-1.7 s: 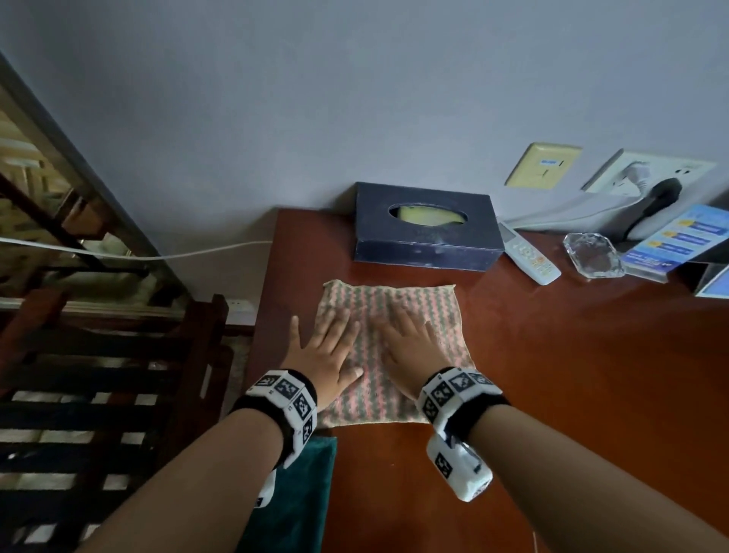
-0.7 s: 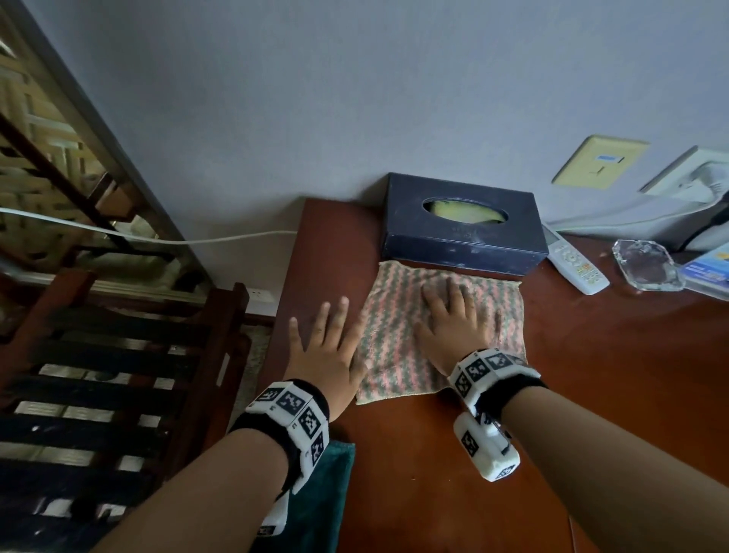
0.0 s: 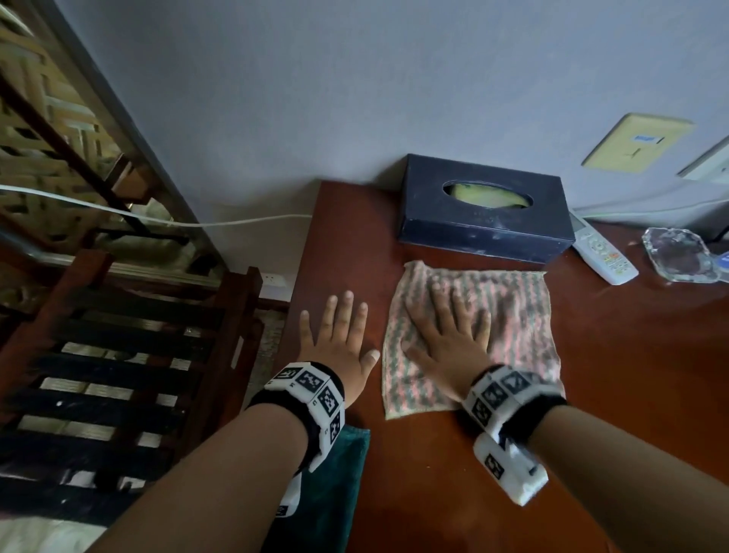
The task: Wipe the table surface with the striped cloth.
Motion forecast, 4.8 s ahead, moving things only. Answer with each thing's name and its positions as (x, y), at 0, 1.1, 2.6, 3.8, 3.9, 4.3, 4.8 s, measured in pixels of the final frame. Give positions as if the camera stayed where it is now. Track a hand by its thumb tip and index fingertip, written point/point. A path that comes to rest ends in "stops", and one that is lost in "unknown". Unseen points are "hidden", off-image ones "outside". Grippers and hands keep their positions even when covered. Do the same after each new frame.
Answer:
pink and grey striped cloth: (470, 339) (473, 446) (491, 505) outside outside (471, 547) outside
left hand: (375, 345)/(359, 302) (375, 345)/(361, 302) (381, 344)/(373, 302) (402, 404)/(409, 353) (405, 405)/(409, 353) (411, 404)/(413, 352) (416, 395)/(414, 351)
right hand: (402, 342)/(406, 298) (392, 452)/(402, 391) (403, 524)/(412, 443) outside outside outside/(364, 491) outside

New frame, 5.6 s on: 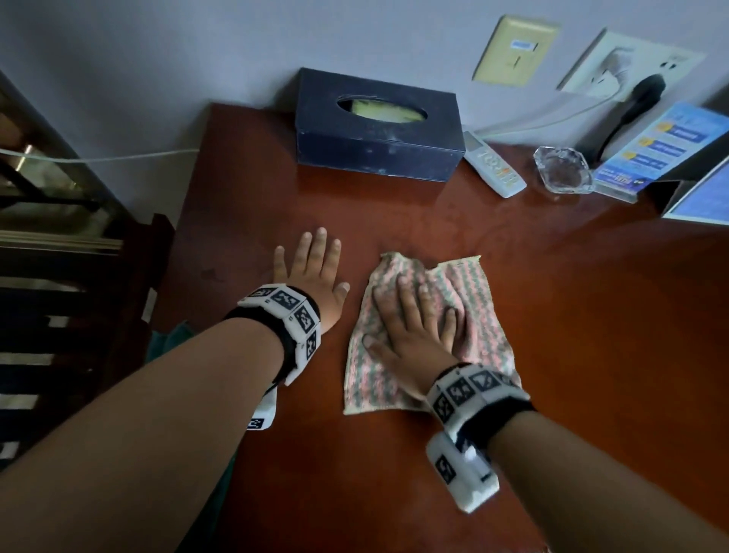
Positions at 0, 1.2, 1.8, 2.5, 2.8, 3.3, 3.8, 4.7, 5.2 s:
pink and grey striped cloth: (429, 333) (443, 242) (424, 241) (421, 239) (497, 240) (473, 310) (489, 242) (482, 383) (487, 409)
left hand: (343, 278)/(333, 239) (345, 279)/(334, 238) (345, 279)/(333, 240) (353, 271)/(333, 241) (345, 279)/(332, 238) (347, 280)/(331, 236) (344, 280)/(333, 239) (362, 299)/(353, 259) (362, 299)/(354, 256)
right hand: (364, 333)/(374, 286) (393, 224)/(405, 190) (378, 231)/(387, 193) (360, 244)/(362, 203) (454, 236)/(462, 201) (423, 337)/(404, 289) (445, 239)/(447, 204) (424, 398)/(420, 338) (418, 424)/(421, 359)

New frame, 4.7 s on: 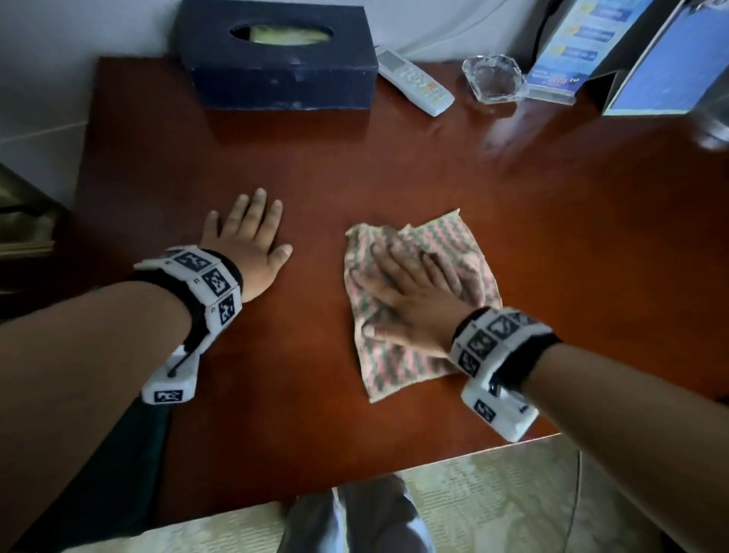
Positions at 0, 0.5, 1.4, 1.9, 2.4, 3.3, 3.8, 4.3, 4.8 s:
pink and grey striped cloth: (420, 302) (426, 325) (422, 380) (499, 389) (423, 411) (493, 318) (461, 242) (465, 186) (444, 186)
left hand: (288, 239)/(275, 200) (289, 239)/(276, 198) (290, 241)/(278, 200) (289, 241)/(278, 201) (289, 241)/(278, 201) (343, 184)/(331, 144) stops
right hand: (365, 326)/(355, 269) (359, 351)/(355, 288) (337, 395)/(345, 328) (431, 399)/(442, 338) (345, 461)/(342, 396) (417, 313)/(426, 260) (389, 240)/(394, 196) (405, 174)/(418, 139) (390, 183)/(391, 144)

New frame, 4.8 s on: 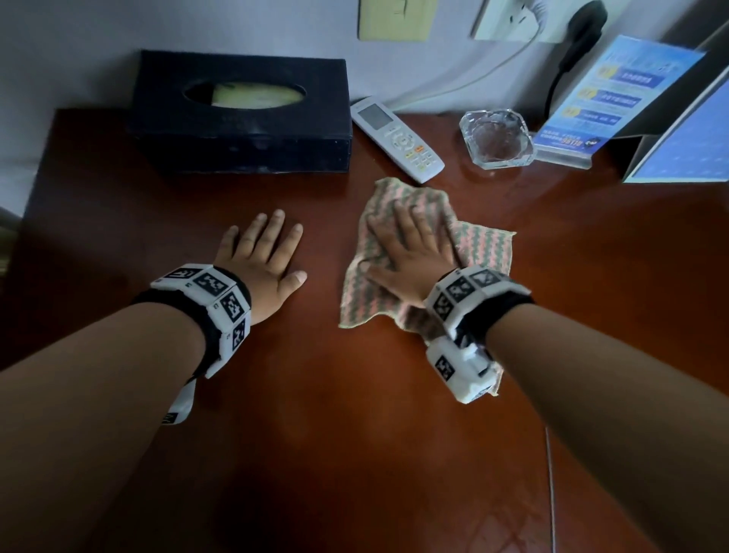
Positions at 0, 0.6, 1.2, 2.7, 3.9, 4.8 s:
pink and grey striped cloth: (425, 268) (484, 239) (407, 335) (470, 440) (448, 459) (452, 445)
left hand: (303, 267)/(294, 221) (304, 266)/(295, 221) (302, 268)/(295, 221) (351, 307)/(335, 261) stops
right hand: (363, 263)/(369, 215) (419, 226)/(442, 184) (330, 374)/(316, 311) (392, 474)/(379, 399) outside/(342, 437) (330, 479)/(348, 384)

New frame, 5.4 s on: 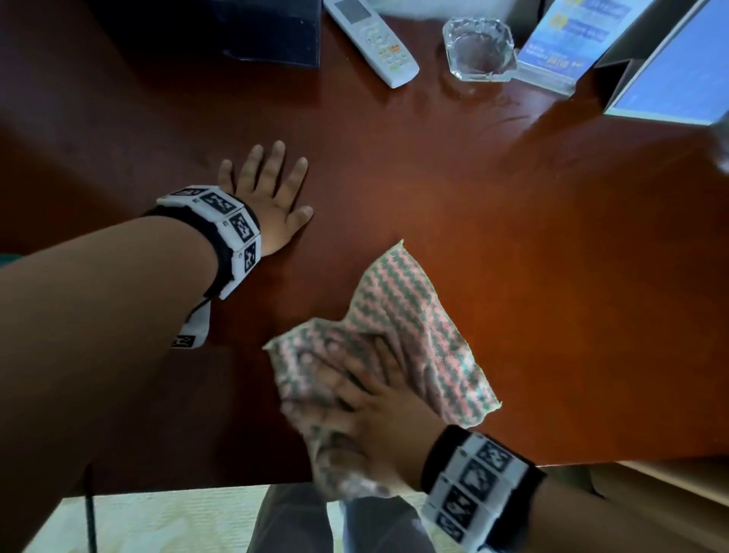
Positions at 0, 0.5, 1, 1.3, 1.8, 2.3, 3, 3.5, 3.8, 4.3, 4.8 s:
pink and grey striped cloth: (382, 371) (410, 220) (470, 190) (488, 159) (499, 190) (516, 160) (495, 283) (484, 398) (518, 356) (487, 410) (487, 420)
left hand: (309, 203)/(301, 156) (309, 202)/(300, 156) (311, 201)/(300, 155) (310, 203)/(299, 156) (310, 201)/(297, 150) (310, 204)/(300, 157) (338, 205)/(336, 155) (405, 243)/(398, 195) stops
right hand: (323, 455)/(292, 405) (357, 234)/(353, 182) (401, 187)/(410, 143) (430, 147)/(439, 108) (427, 190)/(432, 143) (463, 144)/(472, 105) (417, 274)/(425, 225) (413, 420)/(404, 364) (454, 357)/(465, 302) (406, 460)/(402, 394) (389, 449)/(401, 384)

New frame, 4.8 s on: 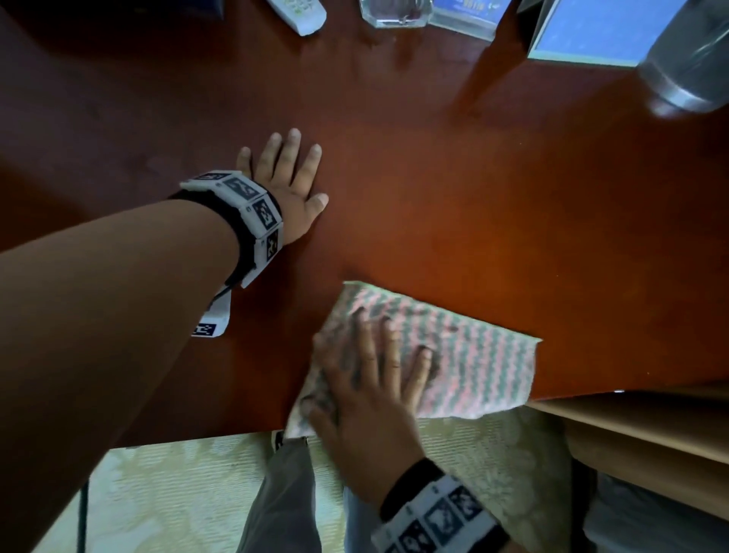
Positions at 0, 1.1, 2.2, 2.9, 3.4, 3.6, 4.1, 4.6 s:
pink and grey striped cloth: (408, 365) (455, 329) (435, 178) (499, 132) (488, 118) (498, 124) (489, 204) (496, 136)
left hand: (321, 194)/(312, 143) (324, 188)/(313, 143) (338, 131)/(321, 91) (340, 131)/(323, 90) (340, 132)/(323, 90) (339, 134)/(325, 90) (337, 138)/(324, 91) (340, 132)/(328, 91)
right hand: (304, 400)/(320, 336) (374, 327)/(378, 260) (364, 156)/(366, 104) (447, 96)/(470, 61) (430, 102)/(436, 55) (439, 118)/(449, 69) (431, 224)/(412, 167) (437, 114)/(458, 67)

